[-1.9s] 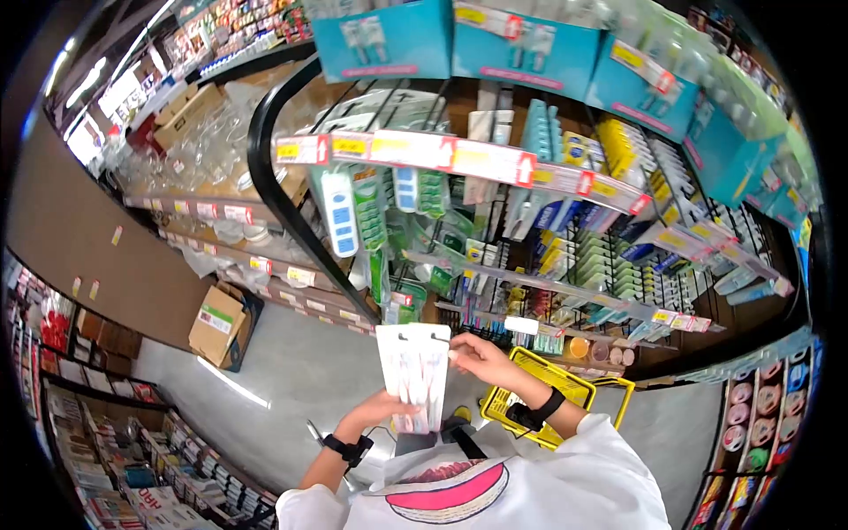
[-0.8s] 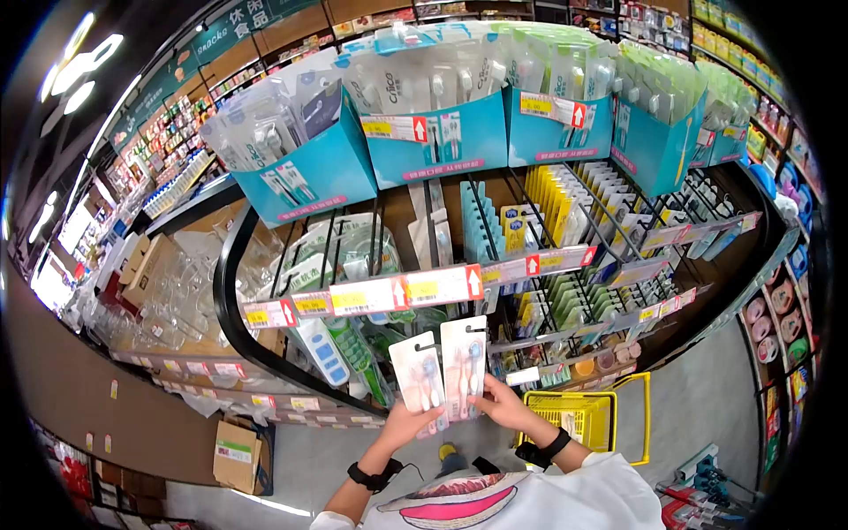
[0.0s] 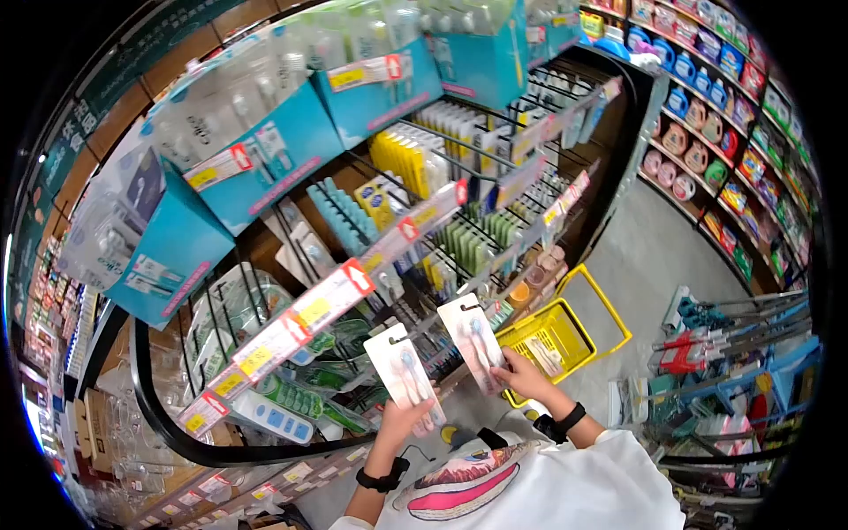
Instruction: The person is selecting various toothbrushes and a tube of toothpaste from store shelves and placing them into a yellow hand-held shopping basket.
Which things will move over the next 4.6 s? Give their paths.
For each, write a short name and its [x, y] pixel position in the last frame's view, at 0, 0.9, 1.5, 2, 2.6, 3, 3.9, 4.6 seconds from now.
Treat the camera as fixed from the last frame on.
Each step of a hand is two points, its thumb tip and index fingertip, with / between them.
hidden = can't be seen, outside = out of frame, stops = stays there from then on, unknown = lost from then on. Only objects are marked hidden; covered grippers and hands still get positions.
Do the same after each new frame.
pink twin toothbrush pack: [476, 343] [535, 383] [541, 351] stops
pink twin toothbrush pack: [403, 378] [484, 432] [541, 362] [547, 364] [526, 400] [509, 380] [521, 365] [521, 365]
left hand: [428, 397]/[426, 382] [508, 430]/[505, 426] [568, 374]/[565, 370] [560, 371]/[556, 371] [532, 393]/[533, 394] [514, 379]/[513, 376] [493, 407]/[490, 406] [493, 463]/[488, 465]
right hand: [495, 366]/[501, 355] [570, 381]/[571, 372] [590, 371]/[580, 371] [584, 374]/[575, 358] [545, 396]/[542, 387] [526, 384]/[527, 374] [608, 404]/[607, 400] [613, 411]/[613, 412]

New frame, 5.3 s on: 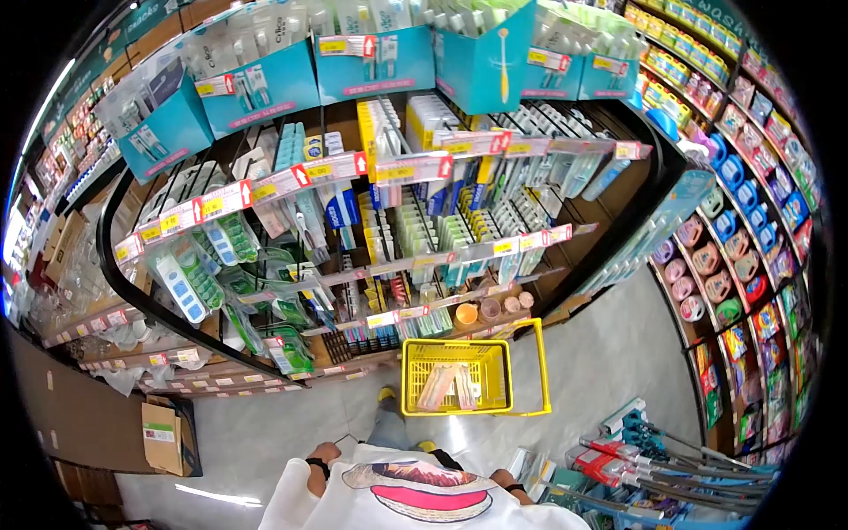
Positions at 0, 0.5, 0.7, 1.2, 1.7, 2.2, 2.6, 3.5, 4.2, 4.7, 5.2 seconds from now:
slim light blue toothbrush pack: hidden hidden hidden [304, 209] [303, 219] [306, 225] [307, 240] [357, 319] [400, 382] [375, 439] [335, 489]
left hand: [340, 450]/[336, 451] [327, 377]/[326, 375] [310, 305]/[309, 297] [306, 247]/[290, 233] [311, 254]/[297, 232] [321, 263]/[308, 238] [325, 271]/[311, 249] [395, 369]/[382, 358] [421, 424]/[410, 408] [385, 475]/[377, 462] [351, 513]/[345, 507]
right hand: [488, 477]/[492, 478] [454, 367]/[459, 361] [402, 292]/[401, 284] [316, 238]/[323, 219] [306, 235]/[307, 220] [307, 239]/[313, 224] [312, 249]/[319, 235] [382, 355]/[382, 335] [422, 405]/[415, 395] [397, 461]/[390, 453] [352, 500]/[359, 492]

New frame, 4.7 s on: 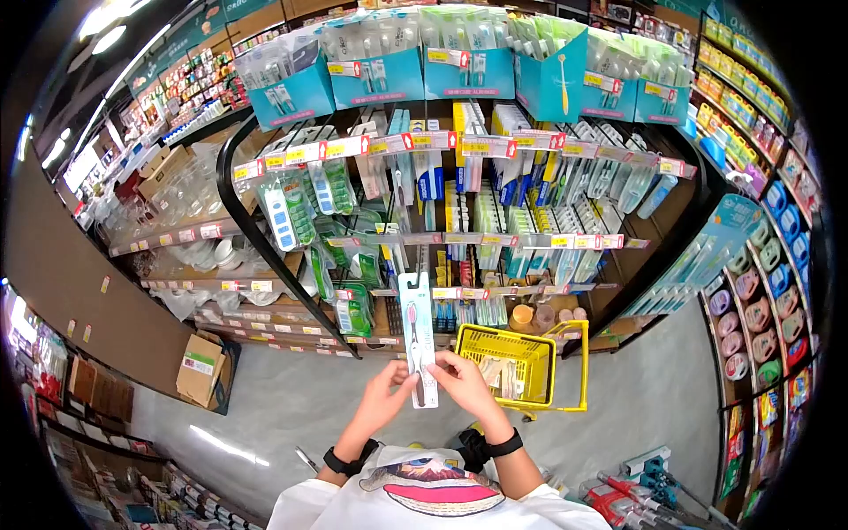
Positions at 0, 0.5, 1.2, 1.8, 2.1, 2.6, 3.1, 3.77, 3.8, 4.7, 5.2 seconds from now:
slim light blue toothbrush pack: [419, 339] [370, 375] [364, 366] [365, 368] [375, 375] [390, 376] [416, 359] [543, 349] [546, 349] [530, 383] [514, 397]
left hand: [416, 377]/[413, 366] [374, 405]/[371, 400] [360, 415]/[358, 406] [359, 417]/[355, 413] [351, 417]/[360, 413] [374, 421]/[377, 424] [392, 400]/[391, 403] [496, 371]/[495, 373] [499, 371]/[498, 373] [497, 375]/[497, 380] [493, 383]/[494, 389]
right hand: [431, 366]/[427, 360] [380, 391]/[388, 388] [378, 373]/[361, 371] [374, 384]/[364, 373] [375, 389]/[365, 380] [391, 394]/[378, 381] [419, 383]/[409, 365] [577, 329]/[574, 327] [580, 330]/[577, 327] [547, 400]/[547, 398] [538, 406]/[538, 408]

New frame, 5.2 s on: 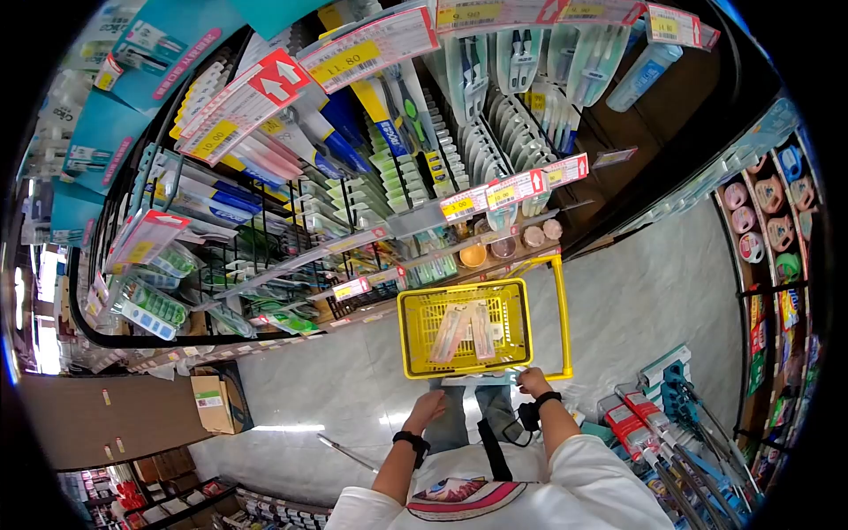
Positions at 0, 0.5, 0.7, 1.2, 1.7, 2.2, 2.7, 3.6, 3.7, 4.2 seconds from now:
slim light blue toothbrush pack: [480, 380] [498, 352] [497, 340] [522, 344] [522, 344] [522, 344] [522, 344] hidden hidden hidden
yellow shopping basket: [465, 329] [465, 329] [465, 329] [465, 329] [486, 336] [510, 347] [523, 353] [500, 331] stops
left hand: [441, 389]/[444, 391] [451, 393]/[453, 402] [433, 407]/[430, 410] [414, 443]/[415, 443] [417, 430]/[417, 430] [417, 426]/[417, 426] [415, 406]/[416, 405] [267, 304]/[269, 286] [241, 291]/[242, 273] [233, 244]/[230, 227]
right hand: [515, 376]/[516, 377] [511, 376]/[514, 367] [530, 378]/[531, 373] [551, 377]/[559, 361] [572, 373]/[583, 359] [591, 379]/[593, 378] [579, 382]/[578, 383] [320, 284]/[320, 270] [271, 272]/[272, 257] [241, 223]/[247, 203]

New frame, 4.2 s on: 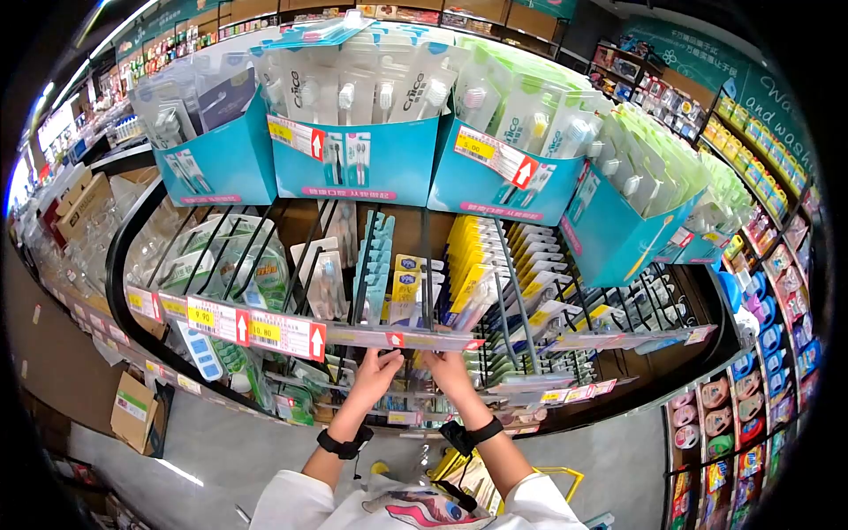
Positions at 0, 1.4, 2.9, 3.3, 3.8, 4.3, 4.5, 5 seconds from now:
blue, white and yellow FROG toothbrush pack: [407, 315] [414, 335] [414, 404] [472, 427] [572, 449] [598, 472] [610, 479] [630, 479]
left hand: [399, 355]/[386, 333] [414, 399]/[403, 367] [414, 423]/[417, 415] [457, 447]/[460, 437] [541, 495]/[541, 478] [560, 499]/[555, 486] [573, 494]/[571, 490] [595, 510]/[589, 497]
right hand: [423, 345]/[431, 331] [440, 358]/[443, 352] [432, 426]/[435, 423] [474, 437]/[471, 424] [569, 453]/[565, 438] [606, 463]/[597, 457] [616, 463]/[609, 464] [635, 468]/[628, 461]

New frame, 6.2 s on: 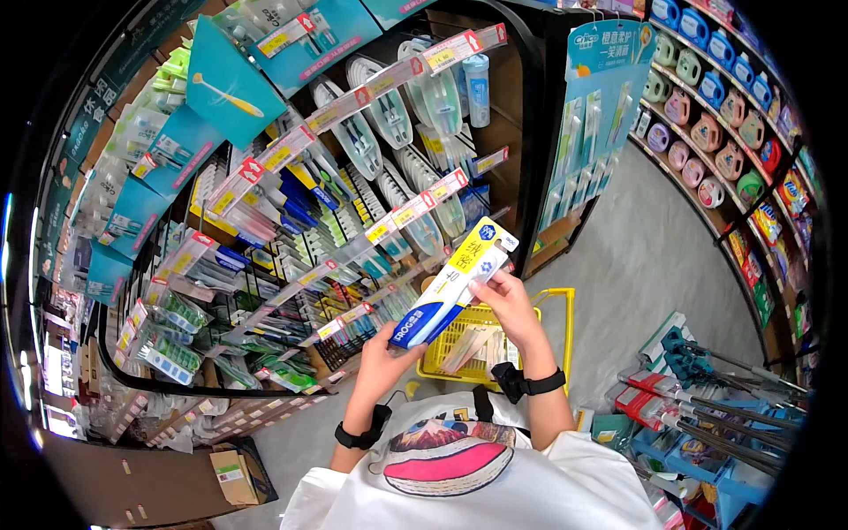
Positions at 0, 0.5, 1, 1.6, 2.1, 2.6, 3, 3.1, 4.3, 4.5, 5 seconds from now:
blue, white and yellow FROG toothbrush pack: [453, 285] [444, 295] [443, 298] [449, 324] [472, 373] [490, 383] [498, 385] [497, 385] [498, 356] stops
yellow shopping basket: [474, 343] [474, 343] [474, 343] [474, 343] [474, 343] [474, 343] [474, 343] [474, 343] [473, 343] [474, 342] [383, 338]
left hand: [422, 343]/[408, 332] [412, 344]/[398, 333] [409, 349]/[396, 336] [402, 346]/[395, 325] [417, 351]/[422, 350] [448, 388]/[445, 394] [453, 395]/[452, 397] [452, 394]/[450, 395] [391, 414]/[391, 416] [369, 399]/[373, 404] [299, 323]/[301, 333]
right hand: [472, 285]/[465, 276] [483, 279]/[495, 243] [481, 280]/[488, 249] [502, 295]/[497, 293] [509, 355]/[512, 349] [510, 376]/[513, 370] [500, 378]/[512, 369] [498, 378]/[511, 369] [554, 368]/[551, 375] [527, 348]/[531, 347] [343, 280]/[354, 286]

